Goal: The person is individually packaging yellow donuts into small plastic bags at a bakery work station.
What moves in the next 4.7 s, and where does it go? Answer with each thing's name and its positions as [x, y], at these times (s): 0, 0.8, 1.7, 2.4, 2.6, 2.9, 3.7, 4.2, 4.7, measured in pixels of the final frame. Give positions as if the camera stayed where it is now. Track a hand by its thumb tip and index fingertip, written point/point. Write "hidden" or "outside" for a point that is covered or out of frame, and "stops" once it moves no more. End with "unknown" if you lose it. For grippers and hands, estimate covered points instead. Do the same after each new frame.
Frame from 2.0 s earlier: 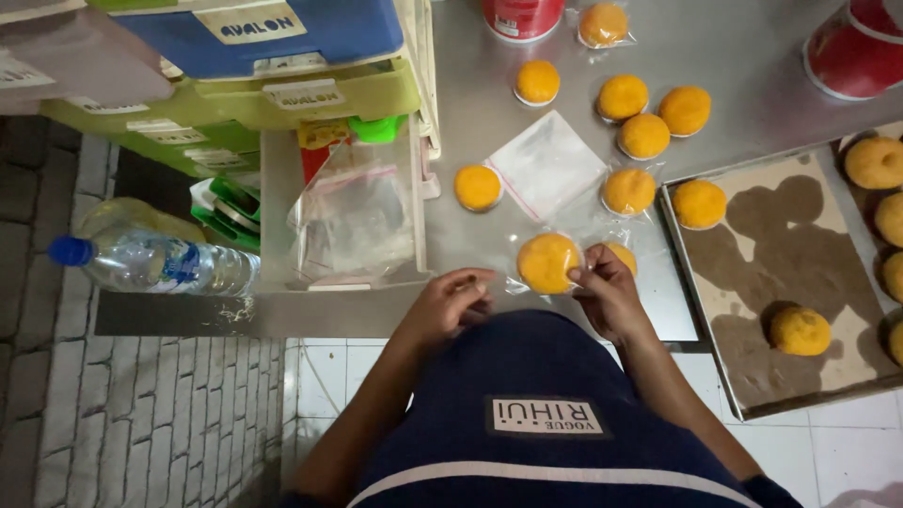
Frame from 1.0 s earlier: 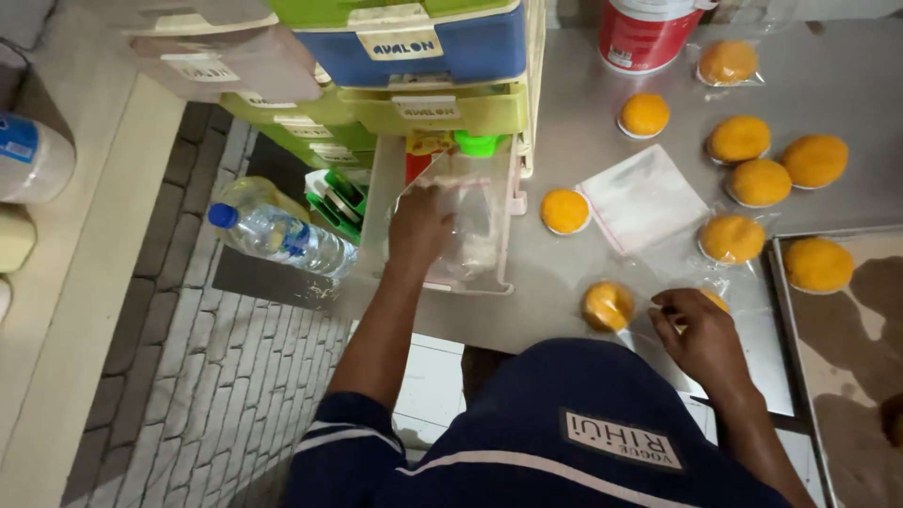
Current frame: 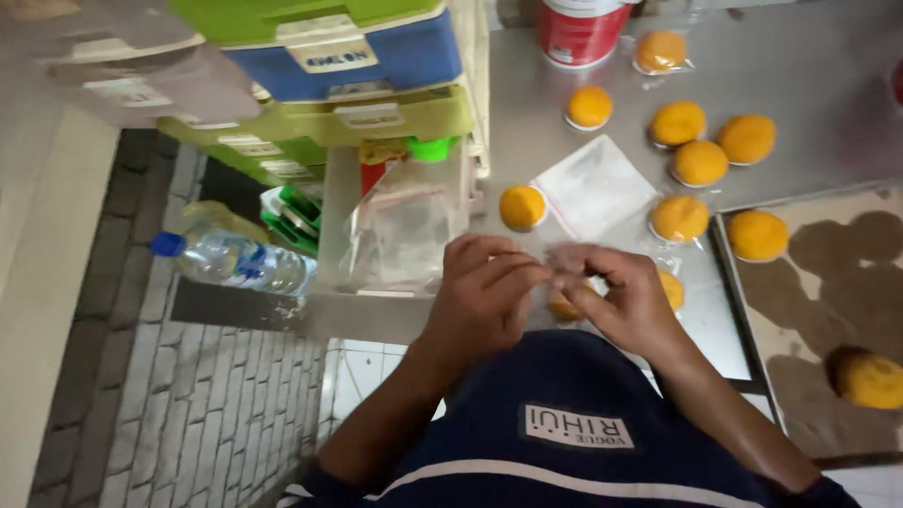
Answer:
yellow donut in paper cup: [522, 207] [522, 207] [522, 207] [522, 207] [517, 207] [510, 236] [564, 251] [524, 226] [562, 258]
small clear plastic bag: [550, 275] [569, 292] [570, 299] [366, 258] [339, 294] [367, 291] [538, 225] [526, 219] [559, 261]
left hand: [527, 277]/[545, 275] [556, 289]/[564, 271] [483, 266]/[483, 198] [301, 256]/[305, 211] [303, 303]/[309, 257] [331, 290]/[338, 249] [550, 245]/[496, 189] [547, 241]/[503, 197] [549, 262]/[575, 261]
right hand: [552, 294]/[563, 238] [576, 305]/[584, 294] [551, 321]/[536, 271] [545, 211]/[560, 199] [517, 211]/[544, 200] [515, 242]/[528, 217] [587, 265]/[588, 249] [571, 288]/[561, 256] [595, 287]/[588, 226]

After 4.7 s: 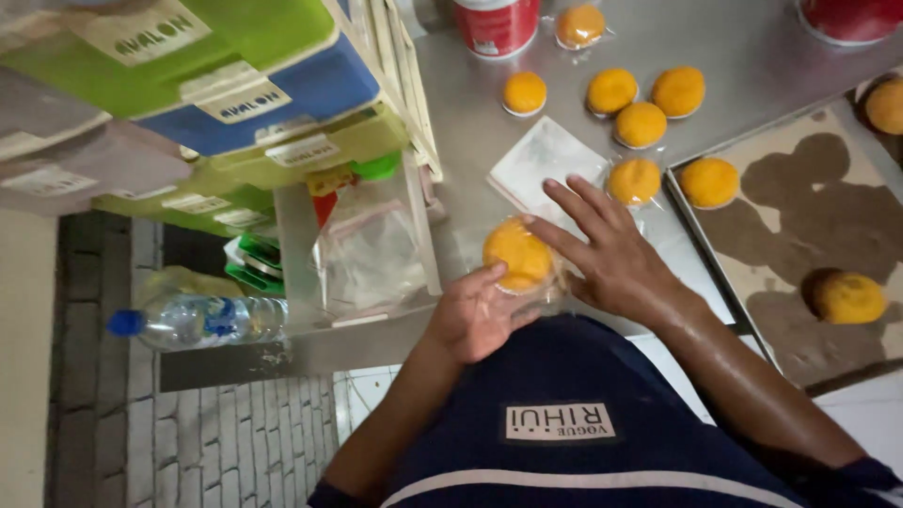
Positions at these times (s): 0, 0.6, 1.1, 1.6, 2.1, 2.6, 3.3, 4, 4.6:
yellow donut in paper cup: [518, 254] [531, 287] [526, 303] [517, 304] [514, 322] [468, 302] [513, 318] [543, 321] [502, 227]
small clear plastic bag: [516, 257] [530, 284] [524, 298] [519, 299] [512, 323] [465, 297] [512, 312] [539, 322] [503, 232]
left hand: [506, 260]/[532, 253] [512, 290]/[494, 228] [503, 279]/[516, 241] [484, 262]/[495, 239] [495, 276]/[509, 245] [437, 280]/[467, 258] [469, 274]/[495, 252] [491, 295]/[503, 292] [494, 314]/[495, 291]
right hand: [558, 274]/[534, 218] [533, 318]/[527, 276] [552, 255]/[551, 302] [561, 250]/[564, 258] [497, 261]/[506, 258] [640, 266]/[657, 265] [554, 282]/[559, 279] [608, 279]/[609, 272] [533, 229]/[537, 225]

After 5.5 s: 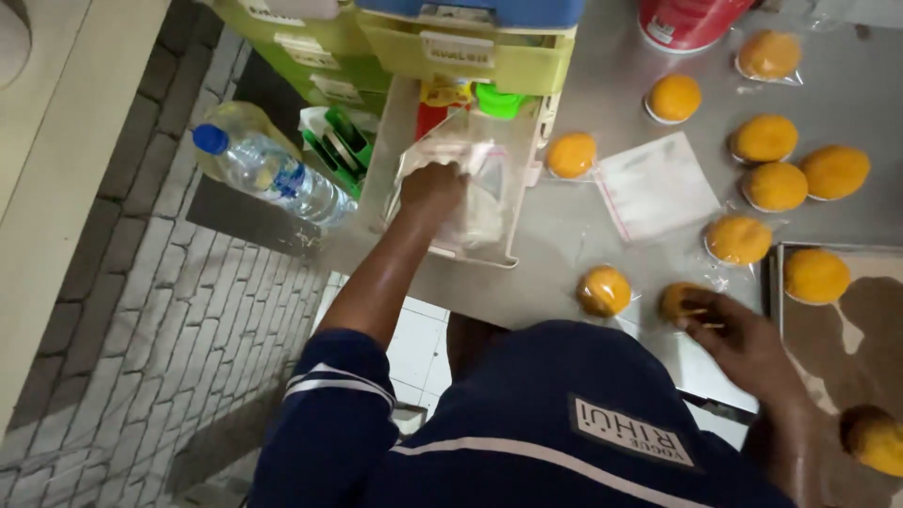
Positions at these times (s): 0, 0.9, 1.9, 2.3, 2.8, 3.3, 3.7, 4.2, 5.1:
yellow donut in paper cup: [815, 275] [815, 275] [815, 275] [815, 275] [815, 275] [815, 275] [815, 275] [815, 275] [841, 282]
small clear plastic bag: [463, 190] [587, 281] [642, 287] [641, 276] [649, 260] [624, 278] [547, 221] [497, 230] [507, 251]
left hand: [467, 185]/[453, 182] [582, 268]/[571, 214] [616, 300]/[650, 265] [508, 222]/[503, 164] [605, 210]/[644, 188] [600, 233]/[630, 182] [509, 177]/[528, 141] [444, 191]/[476, 163] [460, 210]/[488, 181]
right hand: [687, 325]/[685, 295] [601, 293]/[604, 274] [630, 315]/[627, 293] [673, 311]/[646, 266] [602, 317]/[622, 249] [588, 299]/[586, 254] [652, 319]/[660, 293] [814, 310]/[831, 312] [852, 288]/[841, 282]

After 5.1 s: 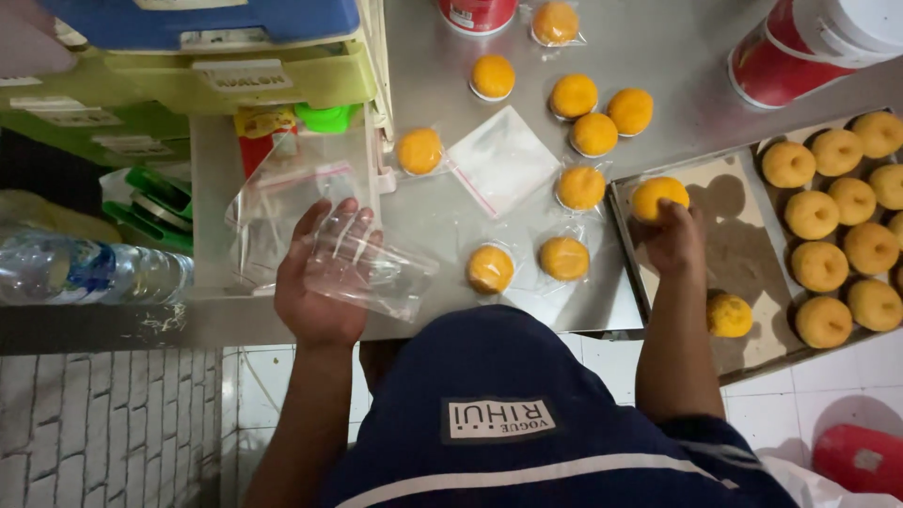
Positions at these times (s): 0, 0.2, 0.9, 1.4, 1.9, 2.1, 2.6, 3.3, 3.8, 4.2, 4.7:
yellow donut in paper cup: [659, 200] [625, 220] [498, 230] [479, 252] [436, 215] [421, 207] [429, 191] [507, 249] [495, 290] [484, 299] [510, 319]
small clear plastic bag: [367, 268] [388, 250] [408, 202] [454, 231] [439, 209] [425, 203] [441, 197] [497, 252] [494, 287] [486, 291] [498, 311]
left hand: [300, 243]/[322, 203] [324, 223]/[345, 183] [345, 199]/[381, 156] [396, 215]/[392, 147] [428, 196]/[419, 183] [417, 195]/[395, 175] [481, 214]/[466, 198] [448, 247]/[416, 202] [456, 243]/[466, 212] [459, 257]/[466, 229] [461, 257]/[474, 211]
right hand: [668, 203]/[660, 200] [644, 223]/[626, 217] [532, 220]/[500, 215] [505, 241]/[485, 227] [509, 229]/[500, 230] [512, 262]/[499, 211] [500, 262]/[476, 225] [497, 282]/[489, 226] [513, 241]/[481, 261] [534, 252]/[511, 293] [483, 255]/[488, 238]

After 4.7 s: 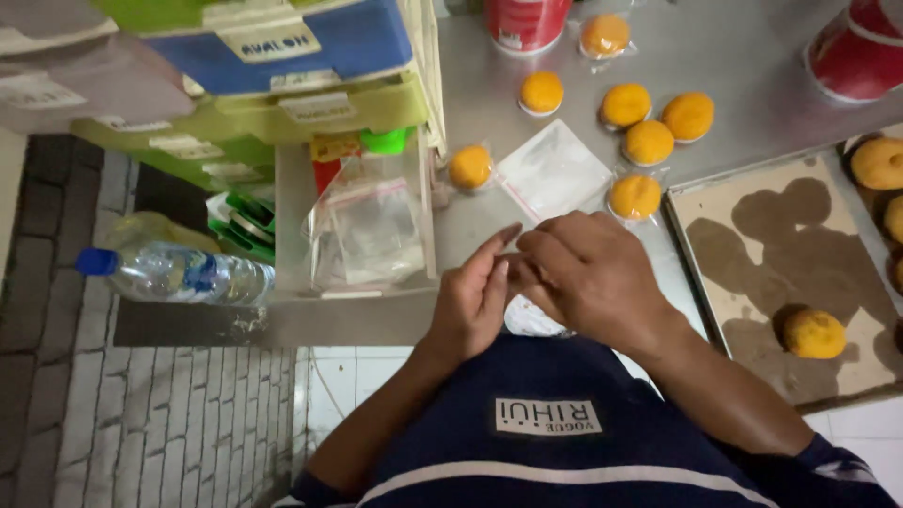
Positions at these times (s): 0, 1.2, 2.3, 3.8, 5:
yellow donut in paper cup: [533, 313] [509, 282] [536, 320] [512, 174] [463, 105]
small clear plastic bag: [533, 313] [511, 276] [535, 312] [513, 178] [463, 107]
left hand: [499, 263]/[512, 220] [482, 269]/[494, 239] [496, 286]/[506, 252] [480, 300]/[490, 283] [376, 219]/[376, 228]
right hand: [518, 259]/[522, 243] [637, 178]/[627, 193] [589, 282]/[605, 284] [503, 155]/[502, 158] [687, 289]/[680, 263]

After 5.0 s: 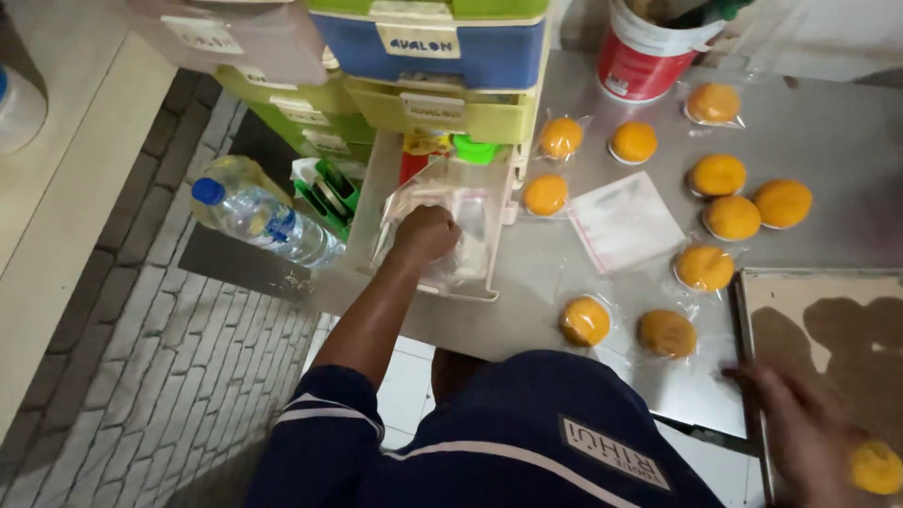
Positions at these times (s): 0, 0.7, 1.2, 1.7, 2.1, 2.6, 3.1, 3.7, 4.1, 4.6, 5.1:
yellow donut in paper cup: [782, 203] [782, 203] [782, 203] [782, 203] [782, 203] [782, 203] [782, 203] [782, 203] [787, 183] [794, 235] [677, 329]
small clear plastic bag: [451, 233] [535, 321] [589, 348] [577, 319] [584, 341] [615, 306] [563, 299] [432, 284] [435, 288] [485, 257] [578, 256]
left hand: [453, 223]/[448, 231] [521, 316]/[485, 234] [582, 341]/[593, 337] [571, 323]/[580, 309] [593, 341]/[606, 310] [563, 288]/[632, 243] [546, 256]/[556, 211] [378, 259]/[389, 227] [380, 259]/[386, 230] [451, 227]/[460, 200] [558, 224]/[573, 190]
right hand: [756, 385]/[754, 357] [564, 316]/[554, 308] [614, 357]/[607, 345] [592, 338]/[594, 312] [582, 348]/[579, 320] [560, 365]/[604, 297] [562, 366]/[565, 322] [816, 205]/[820, 242] [771, 173]/[820, 198] [791, 239]/[797, 239] [686, 345]/[657, 308]

